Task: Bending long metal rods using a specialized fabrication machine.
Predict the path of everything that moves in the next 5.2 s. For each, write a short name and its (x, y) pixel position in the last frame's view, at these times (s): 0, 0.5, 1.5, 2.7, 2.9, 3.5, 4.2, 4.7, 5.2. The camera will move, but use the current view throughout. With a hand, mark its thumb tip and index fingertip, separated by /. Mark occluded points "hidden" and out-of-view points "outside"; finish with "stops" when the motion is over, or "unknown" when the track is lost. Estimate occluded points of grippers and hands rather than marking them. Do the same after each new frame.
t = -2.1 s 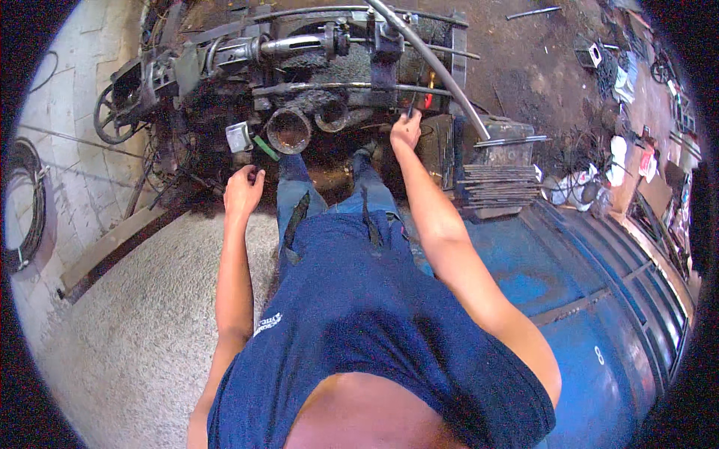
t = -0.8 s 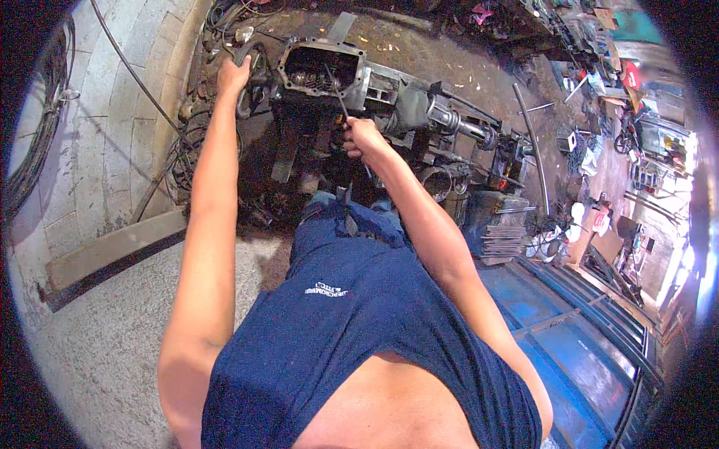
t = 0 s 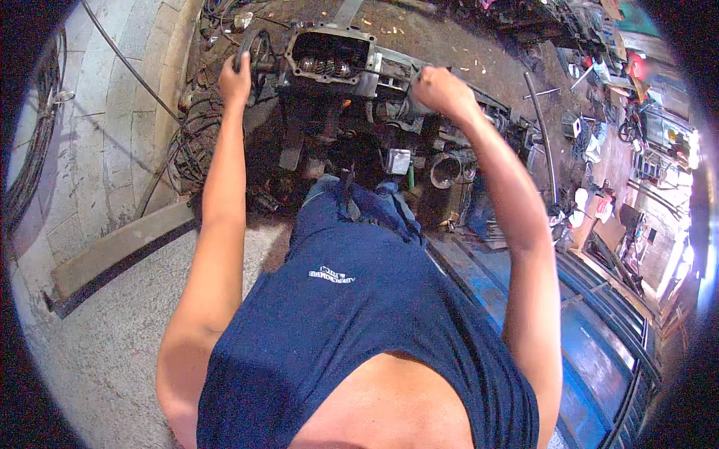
thin metal rod: (402, 81) (385, 65) (379, 68) (385, 66) (384, 65) (387, 63) (382, 67) (377, 67) (383, 76)
left hand: (247, 55)/(235, 58) (253, 47)/(242, 52) (253, 42)/(245, 49) (247, 68)/(239, 72) (248, 64)/(240, 68) (248, 60)/(236, 65) (250, 62)/(238, 62) (250, 48)/(244, 56) (250, 49)/(239, 55)
right hand: (417, 86)/(423, 85) (412, 68)/(417, 65) (403, 67)/(412, 66) (411, 63)/(415, 59) (411, 61)/(416, 57) (422, 64)/(426, 61) (411, 69)/(411, 65) (402, 64)/(417, 62) (412, 97)/(419, 105)

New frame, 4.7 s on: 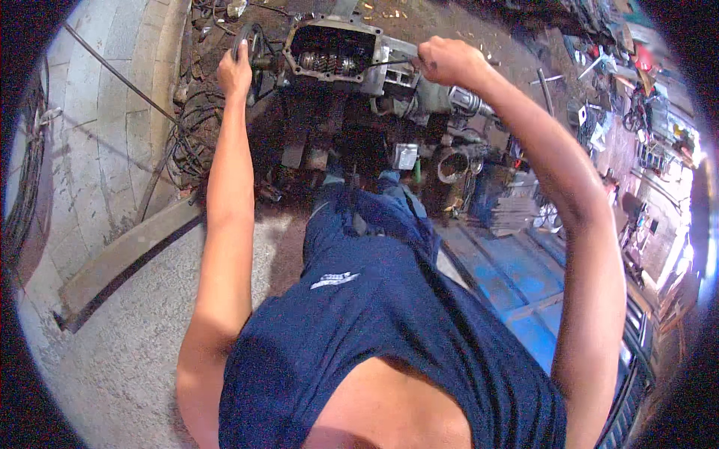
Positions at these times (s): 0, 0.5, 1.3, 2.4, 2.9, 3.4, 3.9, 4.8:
thin metal rod: (394, 63) (401, 74) (506, 171) hidden hidden hidden hidden hidden
black spoked pulley wheel: (252, 62) (256, 42) (271, 59) stops
green switch lever: (418, 169) (418, 169) (418, 169) (411, 170) (417, 165) (433, 172) stops
long curved metal handle bar: (547, 94) (547, 94) (547, 94) (569, 162) (564, 156) stops
left hand: (254, 36)/(247, 44) (255, 37)/(243, 44) (423, 167)/(421, 148) (400, 157)/(408, 164) (405, 153)/(411, 157) (430, 145)/(416, 141) (427, 76)/(413, 62) (425, 59)/(409, 58)
right hand: (423, 62)/(437, 60) (431, 100)/(437, 107) (503, 181)/(502, 181) (549, 131)/(557, 123) (547, 128)/(552, 123) (550, 129)/(555, 125) (552, 130)/(554, 127) (553, 132)/(555, 132)

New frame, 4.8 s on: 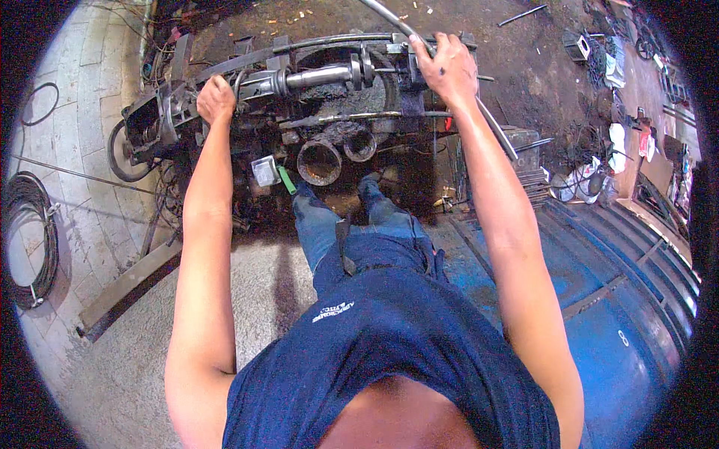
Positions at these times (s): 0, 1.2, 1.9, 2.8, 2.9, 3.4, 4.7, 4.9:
right hand: (415, 40)/(440, 40) (426, 51)/(441, 40) (416, 70)/(441, 59) (420, 69)/(430, 63) (421, 68)/(430, 63) (416, 67)/(431, 57) (441, 76)/(442, 62) (440, 83)/(440, 62)

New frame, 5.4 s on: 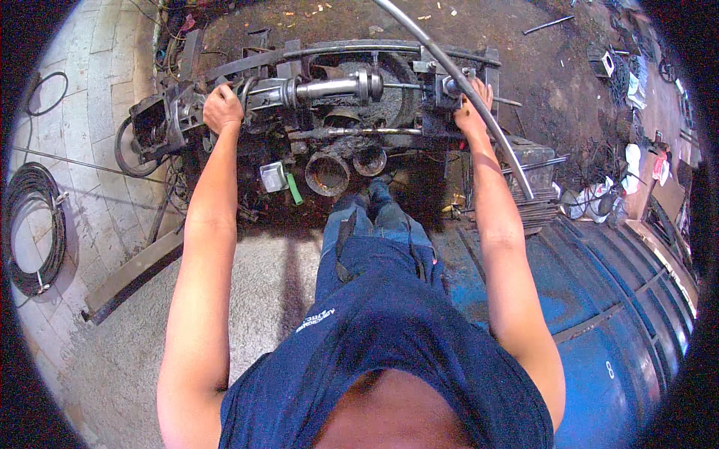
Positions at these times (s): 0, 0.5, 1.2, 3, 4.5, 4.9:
long curved metal handle bar: (463, 83) (463, 83) (482, 85) (475, 87) (479, 83) (471, 76)
left hand: (222, 86)/(226, 85) (224, 84)/(229, 83) (265, 103)/(257, 85) (263, 128)/(250, 116) (307, 178)/(306, 182) (304, 184)/(289, 171)
right hand: (462, 95)/(462, 78) (504, 82)/(484, 69) (481, 65)/(467, 61) (479, 64)/(464, 60) (484, 72)/(475, 67) (480, 80)/(468, 75)

